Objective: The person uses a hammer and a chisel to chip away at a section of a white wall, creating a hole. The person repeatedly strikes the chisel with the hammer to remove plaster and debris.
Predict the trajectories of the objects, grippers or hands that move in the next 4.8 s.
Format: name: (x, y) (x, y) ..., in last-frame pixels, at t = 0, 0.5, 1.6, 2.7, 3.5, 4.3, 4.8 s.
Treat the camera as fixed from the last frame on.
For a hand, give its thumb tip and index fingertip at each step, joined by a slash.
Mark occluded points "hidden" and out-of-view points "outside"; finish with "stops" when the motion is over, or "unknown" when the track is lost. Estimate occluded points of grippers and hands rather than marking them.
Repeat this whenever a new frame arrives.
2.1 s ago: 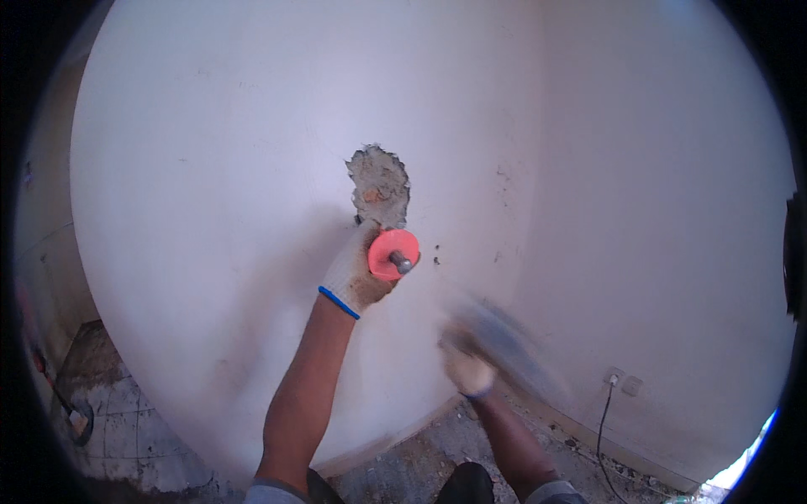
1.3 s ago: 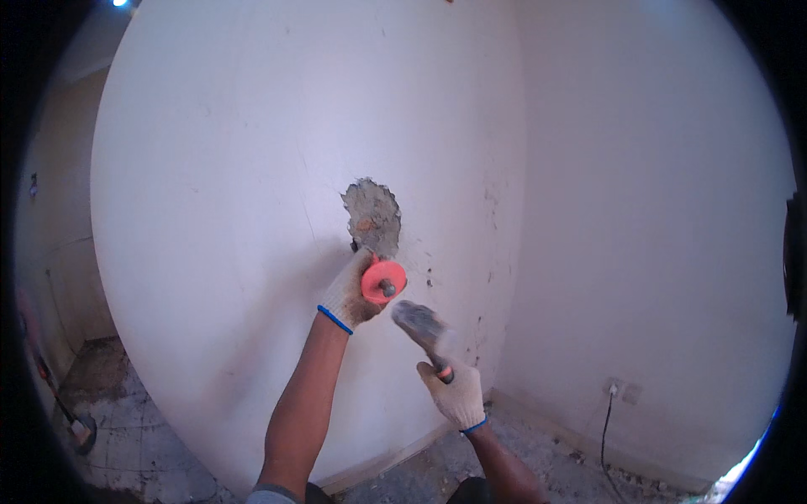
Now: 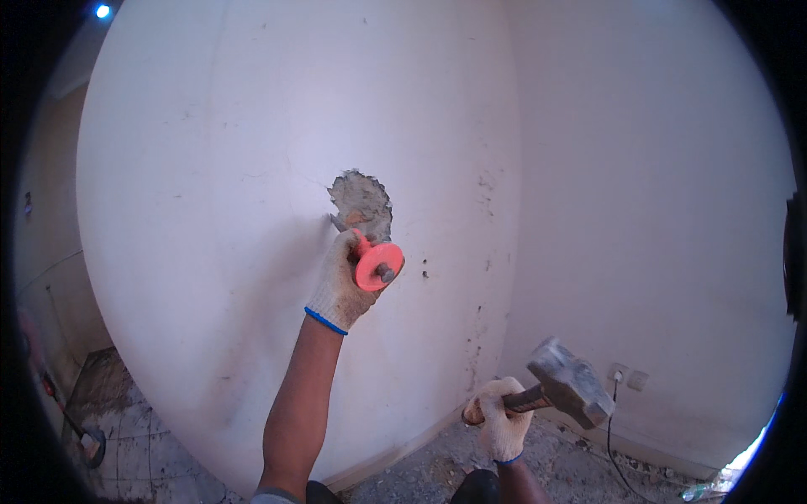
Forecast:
chisel with orange hand guard: (375, 262) (376, 245) (386, 243) (395, 250) (379, 250) (406, 299) (398, 266)
sledge hammer with black and orange handle: (538, 397) (539, 384) (600, 362) (434, 329) (492, 354) (495, 373) (636, 421)
left hand: (360, 235)/(368, 239) (378, 224)/(382, 212) (367, 214)/(378, 212) (361, 215)/(382, 217) (354, 218)/(372, 217) (389, 266)/(399, 272) (376, 232)/(386, 238)
right hand: (483, 393)/(488, 399) (471, 334)/(466, 330) (537, 333)/(529, 340) (422, 350)/(428, 344) (455, 347)/(457, 352) (475, 394)/(478, 408) (603, 397)/(585, 406)

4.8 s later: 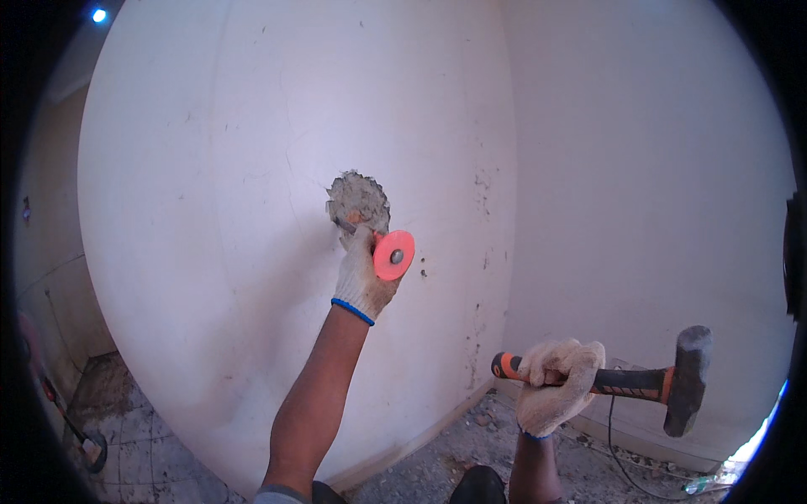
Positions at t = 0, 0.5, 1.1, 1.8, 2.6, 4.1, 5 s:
chisel with orange hand guard: (392, 255) (383, 261) (391, 248) (384, 240) (414, 290) (402, 272) (408, 271)
sledge hammer with black and orange handle: (620, 382) (424, 304) (642, 353) (602, 339) (574, 385) (442, 338) (618, 392)
left hand: (372, 224)/(381, 230) (388, 247)/(385, 240) (370, 220)/(376, 225) (372, 219)/(380, 217) (396, 257)/(403, 264) (372, 243)/(388, 248) (389, 243)/(396, 250)
right hand: (583, 359)/(568, 369) (404, 326)/(415, 347) (611, 326)/(587, 332) (534, 305)/(538, 317) (521, 382)/(526, 390) (434, 370)/(445, 379) (562, 365)/(561, 377)

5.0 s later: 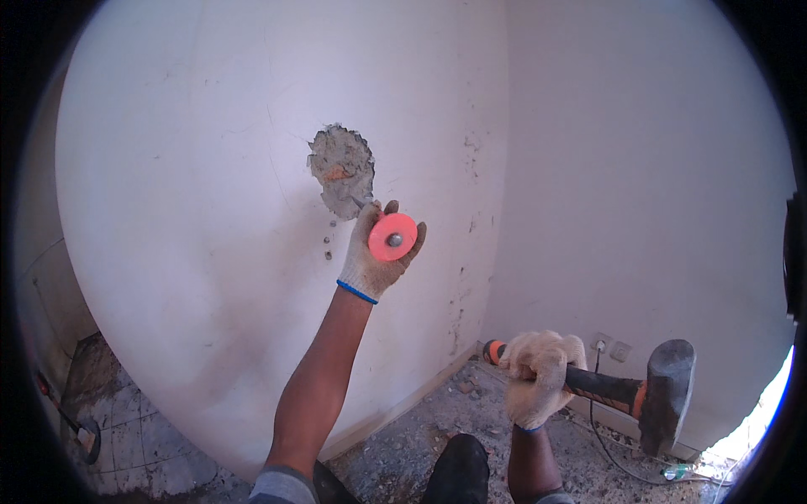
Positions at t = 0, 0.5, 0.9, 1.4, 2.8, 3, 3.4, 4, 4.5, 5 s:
chisel with orange hand guard: (391, 236) (389, 230) (373, 242) (411, 411) (365, 243) (364, 239) (365, 234) (365, 246) (369, 248) (357, 234)
sledge hammer with black and orange handle: (604, 388) (630, 418) (467, 326) (497, 394) (476, 345) (459, 319) (528, 325) (430, 335) (632, 382) (512, 350)
left hand: (372, 204)/(379, 212) (370, 207)/(374, 214) (349, 212)/(368, 214) (425, 413)/(416, 417) (339, 213)/(360, 214) (338, 209)/(357, 209) (351, 206)/(361, 200) (342, 211)/(358, 211) (351, 224)/(362, 224) (335, 199)/(353, 193)
right hand: (551, 354)/(547, 365) (617, 375)/(588, 378) (437, 336)/(442, 349) (465, 399)/(471, 402) (427, 345)/(430, 355) (409, 323)/(412, 335) (463, 318)/(459, 333) (405, 358)/(413, 367) (595, 345)/(576, 364) (441, 324)/(435, 342)

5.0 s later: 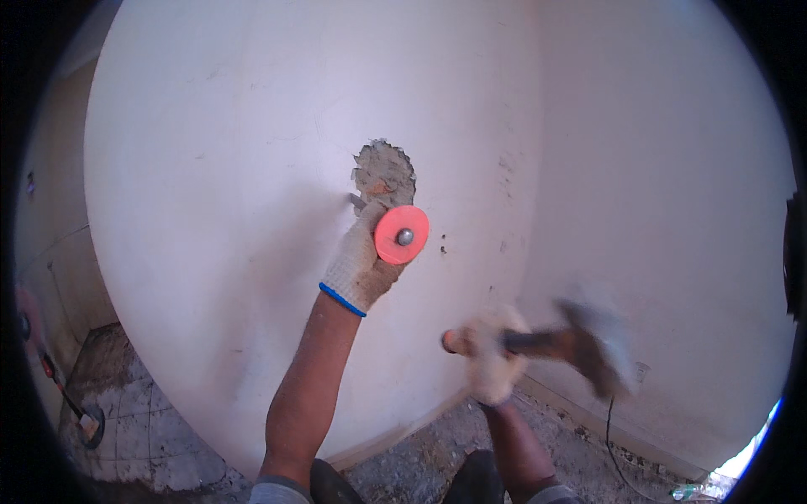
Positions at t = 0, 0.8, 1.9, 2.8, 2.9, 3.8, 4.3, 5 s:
chisel with orange hand guard: (400, 234) (401, 232) (415, 232) (403, 225) (403, 223) (399, 220) (387, 225) (394, 251)
sledge hammer with black and orange handle: (546, 344) (493, 300) (522, 301) (473, 319) (484, 324) (622, 321) (465, 311) (456, 317)
left hand: (381, 200)/(397, 196) (384, 204)/(399, 199) (397, 207)/(402, 212) (392, 189)/(400, 183) (391, 191)/(399, 186) (382, 189)/(391, 186) (377, 194)/(390, 189) (380, 220)/(390, 226)
right hand: (481, 318)/(473, 337) (452, 298)/(446, 315) (476, 291)/(474, 300) (453, 338)/(460, 342) (461, 341)/(466, 344) (567, 296)/(562, 306) (445, 333)/(451, 347) (440, 339)/(452, 354)

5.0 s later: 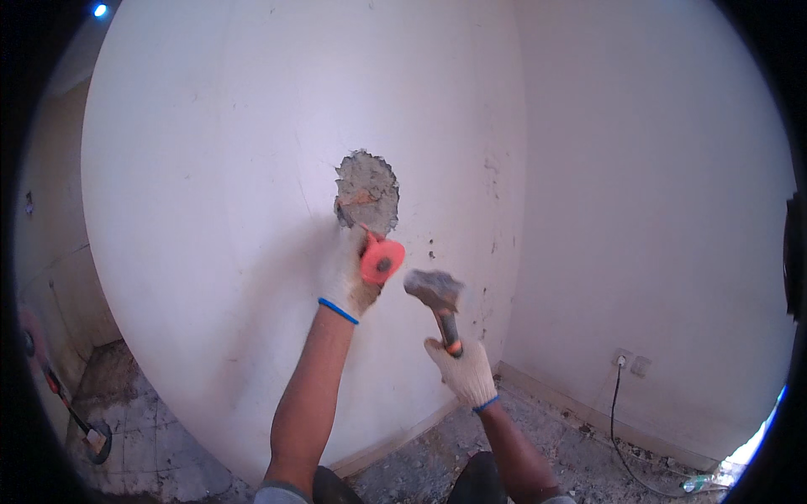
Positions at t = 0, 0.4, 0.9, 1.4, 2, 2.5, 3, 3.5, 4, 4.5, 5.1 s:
chisel with orange hand guard: (380, 258) (405, 285) (407, 283) (407, 207) (402, 185) (401, 179) (425, 201) (427, 193) (428, 181) stops
sledge hammer with black and orange handle: (445, 321) (510, 366) (546, 375) (578, 368) (462, 234) (475, 226) (585, 287) (501, 254) (644, 306) (565, 264) (535, 262)
left hand: (365, 229)/(375, 234) (388, 253)/(398, 259) (392, 249)/(404, 252) (387, 179)/(396, 184) (382, 158)/(394, 160) (370, 160)/(391, 161) (403, 174)/(413, 181) (407, 166)/(421, 172) (406, 158)/(418, 161) stops
right hand: (429, 345)/(444, 359) (480, 383)/(483, 394) (503, 388)/(504, 397) (519, 367)/(522, 376) (444, 269)/(453, 285) (450, 256)/(459, 273) (524, 292)/(523, 307) (460, 265)/(464, 279) (582, 254)/(570, 270) (511, 271)/(515, 283) (498, 271)/(503, 289)

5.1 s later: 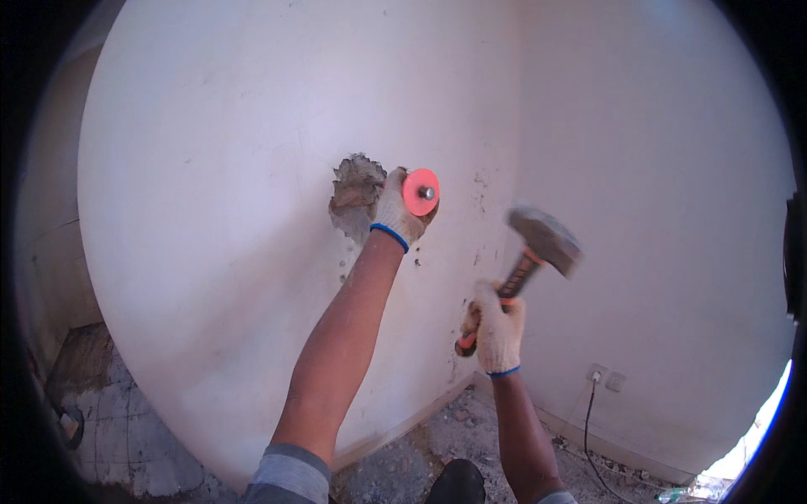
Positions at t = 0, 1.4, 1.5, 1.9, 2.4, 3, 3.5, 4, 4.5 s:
chisel with orange hand guard: (420, 192) (429, 214) (429, 214) (427, 216) (424, 225) (418, 228) (408, 251) (330, 398) (287, 478)
sledge hammer with black and orange handle: (518, 276) (605, 357) (537, 316) (532, 308) (463, 285) (456, 285) (436, 302) (444, 488) (437, 489)
left hand: (400, 167)/(412, 173) (420, 189)/(424, 196) (418, 190)/(424, 197) (419, 194)/(423, 200) (419, 199)/(421, 206) (414, 199)/(416, 208) (406, 224)/(406, 235) (340, 483)/(329, 480) (297, 484)/(293, 483)
right hand: (483, 282)/(486, 299) (553, 311)/(548, 324) (490, 290)/(490, 296) (489, 301)/(491, 315) (437, 305)/(441, 320) (434, 302)/(438, 319) (419, 329)/(428, 349) (446, 499)/(454, 500) (441, 502)/outside

